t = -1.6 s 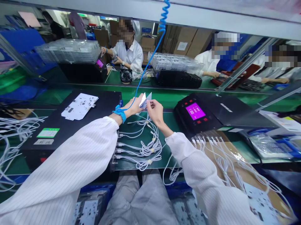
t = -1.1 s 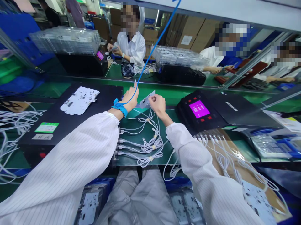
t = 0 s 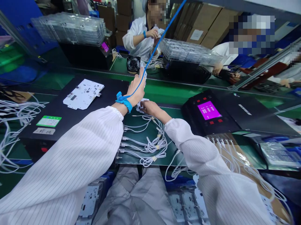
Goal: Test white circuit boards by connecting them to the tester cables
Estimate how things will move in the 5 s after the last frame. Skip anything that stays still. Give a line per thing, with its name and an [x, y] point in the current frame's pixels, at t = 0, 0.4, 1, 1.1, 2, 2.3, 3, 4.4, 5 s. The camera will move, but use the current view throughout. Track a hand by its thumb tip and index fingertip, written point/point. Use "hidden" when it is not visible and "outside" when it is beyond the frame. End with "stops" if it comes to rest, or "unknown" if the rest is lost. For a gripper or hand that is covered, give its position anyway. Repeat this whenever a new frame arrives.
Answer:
white circuit board: [143, 75] [143, 79] [146, 81] [146, 82] [149, 84] [149, 83] [149, 87] [151, 93] [151, 93]
left hand: [142, 89]/[143, 67] [144, 91]/[142, 69] [140, 95]/[140, 72] [141, 95]/[141, 75] [149, 82]/[146, 79] [149, 81]/[146, 79] [149, 86]/[147, 86] [152, 90]/[149, 95] [151, 90]/[149, 96]
right hand: [141, 109]/[141, 106] [145, 114]/[143, 111] [138, 120]/[137, 116] [138, 118]/[136, 116] [159, 96]/[158, 98] [160, 97]/[159, 98] [161, 96]/[159, 96] [155, 90]/[154, 90] [153, 88]/[151, 89]

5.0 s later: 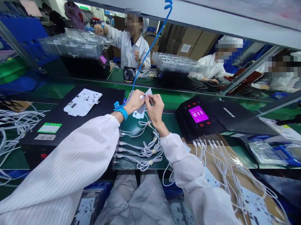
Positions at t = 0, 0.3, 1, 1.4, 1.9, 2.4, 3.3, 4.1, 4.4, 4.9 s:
white circuit board: [145, 100] [146, 100] [139, 108] [131, 113] [134, 117] [134, 117] hidden hidden hidden hidden
white circuit board: [87, 100] [87, 100] [87, 100] [90, 98] [91, 98] [155, 99] [147, 107] [146, 106] [147, 109] [146, 110]
white circuit board: [76, 108] [76, 108] [76, 108] [84, 103] [85, 102] [152, 105] [143, 113] [143, 112] [144, 115] [143, 116]
left hand: [145, 98]/[144, 103] [145, 98]/[143, 103] [136, 107]/[137, 97] [94, 107]/[71, 89] [96, 106]/[69, 86] [156, 109]/[147, 92] [148, 108]/[146, 102] [147, 107]/[145, 99] [147, 110]/[147, 97] [147, 110]/[148, 98]
right hand: [147, 96]/[145, 97] [146, 96]/[144, 98] [137, 103]/[139, 102] [132, 111]/[133, 108] [134, 102]/[133, 104] [155, 100]/[158, 98] [163, 122]/[163, 122] [154, 127]/[153, 125] [154, 124]/[156, 122] [155, 122]/[155, 121]

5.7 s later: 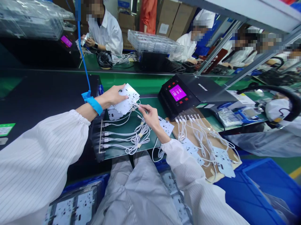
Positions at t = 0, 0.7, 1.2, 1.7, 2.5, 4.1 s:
white circuit board: [127, 98] [129, 100] [134, 101] [134, 100] [133, 100] [129, 105]
white circuit board: [125, 104] [126, 107] [130, 109] [129, 110] [130, 111] [116, 90]
left hand: [128, 97]/[126, 85] [130, 103]/[128, 87] [133, 105]/[133, 97] [132, 105]/[133, 97] [131, 104]/[133, 98] [114, 102]/[116, 90]
right hand: [138, 107]/[137, 106] [140, 105]/[139, 104] [140, 99]/[138, 95] [136, 97]/[134, 95] [133, 96]/[130, 96] [134, 97]/[133, 98]

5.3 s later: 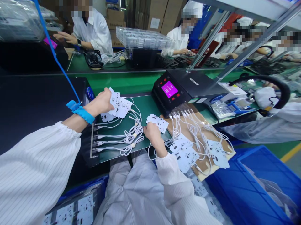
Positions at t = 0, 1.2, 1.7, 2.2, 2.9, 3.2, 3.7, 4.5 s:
white circuit board: [114, 101] [115, 103] [120, 103] [127, 103] [127, 102] [127, 103] [126, 103] [117, 106]
right hand: [146, 127]/[145, 129] [146, 128]/[146, 128] [137, 125]/[141, 125] [143, 120]/[143, 120] [142, 119]/[139, 122] [144, 119]/[141, 120] [142, 116]/[138, 115] [143, 109]/[132, 123]

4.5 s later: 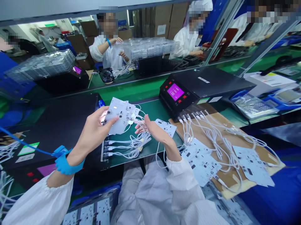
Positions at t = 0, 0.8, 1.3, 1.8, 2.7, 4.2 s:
white circuit board: [118, 115] [127, 118] [128, 116] [130, 115] [117, 126] [117, 133]
bunch of white tester cables: [138, 141] [135, 142] [131, 145] [130, 144] [133, 142] [133, 142]
left hand: [121, 117]/[118, 108] [125, 119]/[124, 114] [124, 124]/[126, 118] [124, 124]/[126, 118] [77, 163]/[82, 142] [48, 123]/[42, 122]
right hand: [143, 116]/[136, 129] [134, 129]/[129, 122] [128, 125]/[125, 123] [126, 124]/[121, 122] [119, 121]/[118, 121] [126, 173]/[125, 168]

